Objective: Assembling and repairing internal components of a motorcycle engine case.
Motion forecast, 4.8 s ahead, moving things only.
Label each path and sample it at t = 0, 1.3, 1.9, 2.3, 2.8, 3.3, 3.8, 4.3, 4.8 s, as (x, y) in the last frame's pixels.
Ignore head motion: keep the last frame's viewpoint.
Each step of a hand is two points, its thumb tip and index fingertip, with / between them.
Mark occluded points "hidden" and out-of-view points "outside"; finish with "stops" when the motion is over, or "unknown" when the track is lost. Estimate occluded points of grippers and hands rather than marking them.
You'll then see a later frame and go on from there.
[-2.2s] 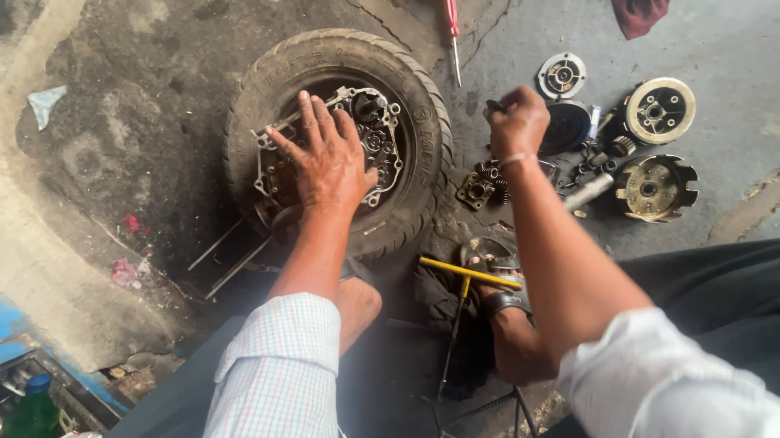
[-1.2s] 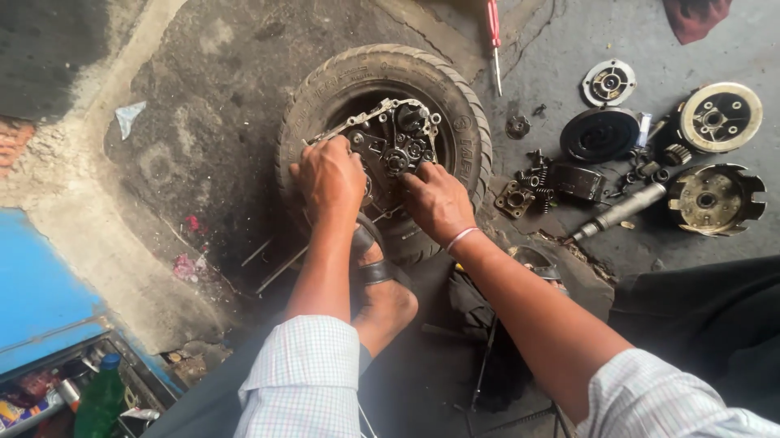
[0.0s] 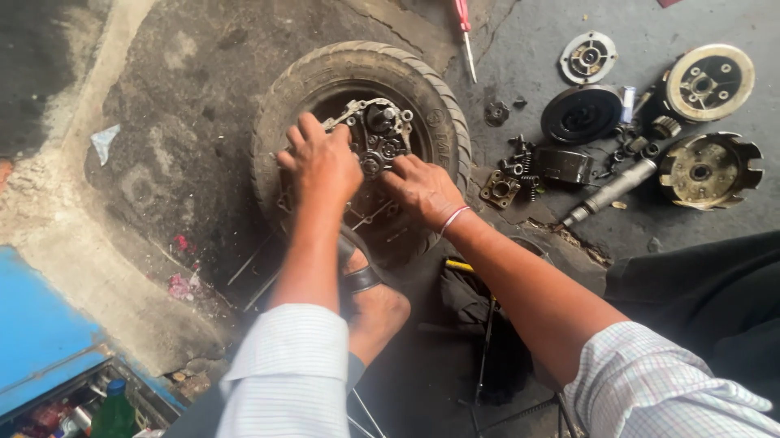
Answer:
metal engine crankcase with long studs: (356, 164) (337, 168) (334, 173) (335, 174) (342, 170) (338, 173) (358, 170) stops
left hand: (347, 154)/(342, 137) (362, 192)/(328, 139) (346, 172)/(340, 152) (346, 170)/(345, 155) (351, 168)/(348, 155) (349, 169)/(348, 154) (343, 148)/(344, 150) (341, 159)/(344, 149) (332, 155)/(337, 146)
right hand: (397, 193)/(387, 180) (390, 173)/(384, 156) (402, 189)/(388, 175) (402, 188)/(383, 172) (403, 193)/(385, 183) (395, 184)/(387, 173) (396, 175)/(401, 149) (399, 179)/(398, 152) (340, 222)/(353, 206)

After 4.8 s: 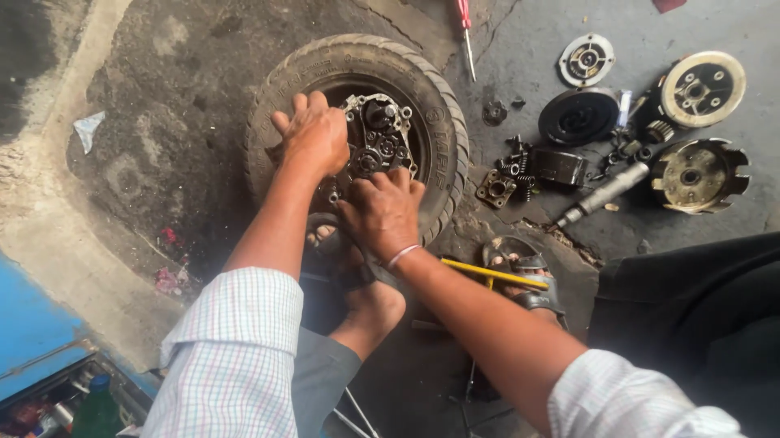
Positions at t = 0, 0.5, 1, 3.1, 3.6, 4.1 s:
metal engine crankcase with long studs: (353, 158) (352, 162) (343, 158) (329, 158) stops
black rag: (457, 298) (457, 298) (457, 298) (457, 298) (457, 298) (448, 331)
gear shift shaft with lever arm: hidden hidden hidden (654, 96) (600, 184) (600, 184)
left hand: (332, 145)/(336, 136) (336, 132)/(338, 130) (307, 124)/(304, 110) unknown
right hand: (338, 210)/(352, 195) (355, 196)/(359, 194) (351, 190)/(365, 183) (681, 64)/(675, 77) (492, 146)/(478, 130) (443, 278)/(432, 270)

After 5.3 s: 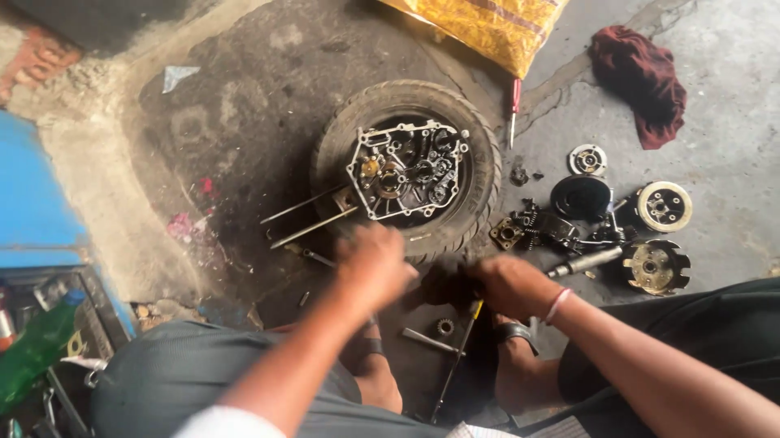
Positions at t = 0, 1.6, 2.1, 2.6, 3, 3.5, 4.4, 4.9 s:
metal engine crankcase with long studs: (408, 170) hidden hidden hidden (430, 181) (458, 182) (446, 223) (437, 225)
black rag: (448, 286) hidden hidden hidden (495, 275) (495, 275) hidden hidden

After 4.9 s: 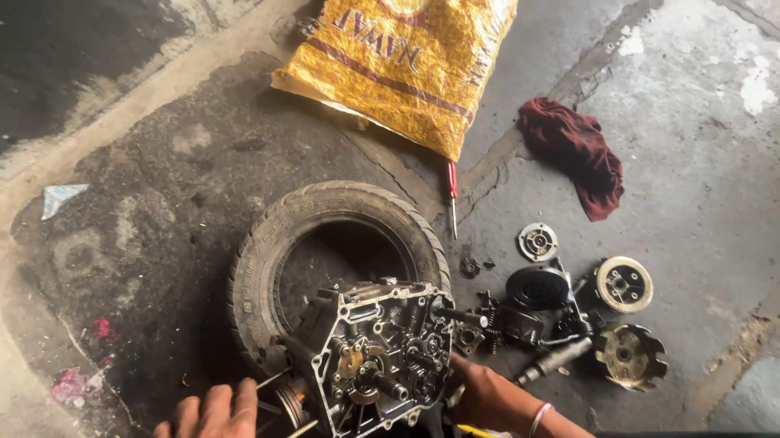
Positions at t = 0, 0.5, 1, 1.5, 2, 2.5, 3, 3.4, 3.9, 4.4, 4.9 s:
metal engine crankcase with long studs: (378, 355) (369, 350) (368, 347) (366, 345) (368, 351) (359, 327) (356, 322) (360, 324) (361, 328) (365, 309) (368, 299)
left hand: (256, 419)/(244, 381) (229, 429)/(266, 358) (218, 410)/(258, 358) (219, 405)/(262, 353) (225, 400)/(257, 350) (233, 380)/(252, 344) (239, 382)/(257, 356) (249, 379)/(266, 358) (255, 388)/(270, 359) (271, 397)/(267, 349) (278, 366)/(264, 339)
right hand: (452, 412)/(441, 364) (470, 339)/(464, 325) (470, 326)/(455, 294) (471, 324)/(447, 293) (471, 321)/(448, 294) (477, 314)/(470, 309) (446, 362)/(439, 348) (434, 303)/(428, 258) (428, 295)/(418, 261) (461, 305)/(455, 293) (440, 315)/(417, 345)

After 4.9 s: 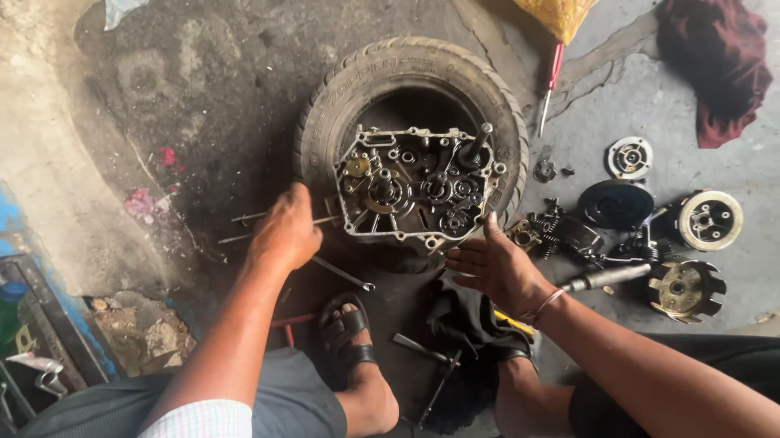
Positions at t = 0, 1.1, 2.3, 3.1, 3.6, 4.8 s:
metal engine crankcase with long studs: (414, 186) (414, 194) (445, 256) (406, 217) (406, 202) (408, 190)
left hand: (315, 231)/(302, 203) (321, 228)/(317, 218) (373, 244)/(372, 235) (311, 204)/(307, 205) (317, 191)/(313, 187) (183, 159)/(184, 183)
right hand: (493, 218)/(455, 243) (476, 214)/(456, 243) (542, 229)/(501, 287) (513, 234)/(522, 222) (503, 244)/(508, 229) (488, 254)/(491, 242)

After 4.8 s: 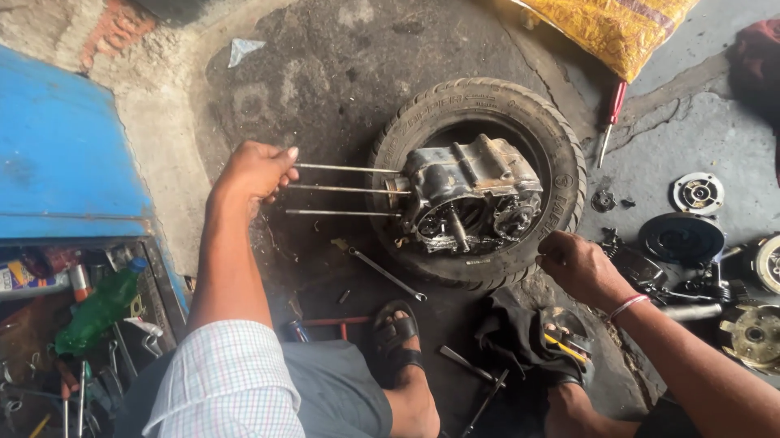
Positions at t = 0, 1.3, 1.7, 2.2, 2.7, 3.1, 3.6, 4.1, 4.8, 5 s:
metal engine crankcase with long studs: (469, 195) (470, 193) (468, 193) (478, 193) (474, 189) (468, 186) (486, 195) stops
black rag: (514, 331) (514, 331) (514, 331) (514, 331) (514, 331) (516, 327) (520, 333) (601, 396) (498, 324) (498, 324)
yellow T-handle wrench: (561, 347) (561, 347) (561, 347) (561, 347) (561, 347) (561, 347) (561, 347) (547, 333) (529, 315) (535, 319)
left hand: (297, 154)/(294, 173) (306, 162)/(303, 168) (301, 150)/(297, 173) (312, 164)/(309, 191) (310, 172)/(304, 182) (297, 158)/(291, 182) (395, 187)/(381, 92) (573, 388)/(573, 372) (489, 301)/(492, 268) (408, 222)/(397, 179)
right hand: (541, 262)/(546, 252) (535, 264)/(540, 256) (535, 265)/(539, 256) (536, 265)/(541, 256) (534, 268)/(540, 260) (533, 337)/(516, 309) (527, 330)/(513, 311) (615, 422)/(586, 357) (542, 355)/(520, 338) (544, 332)/(532, 314)

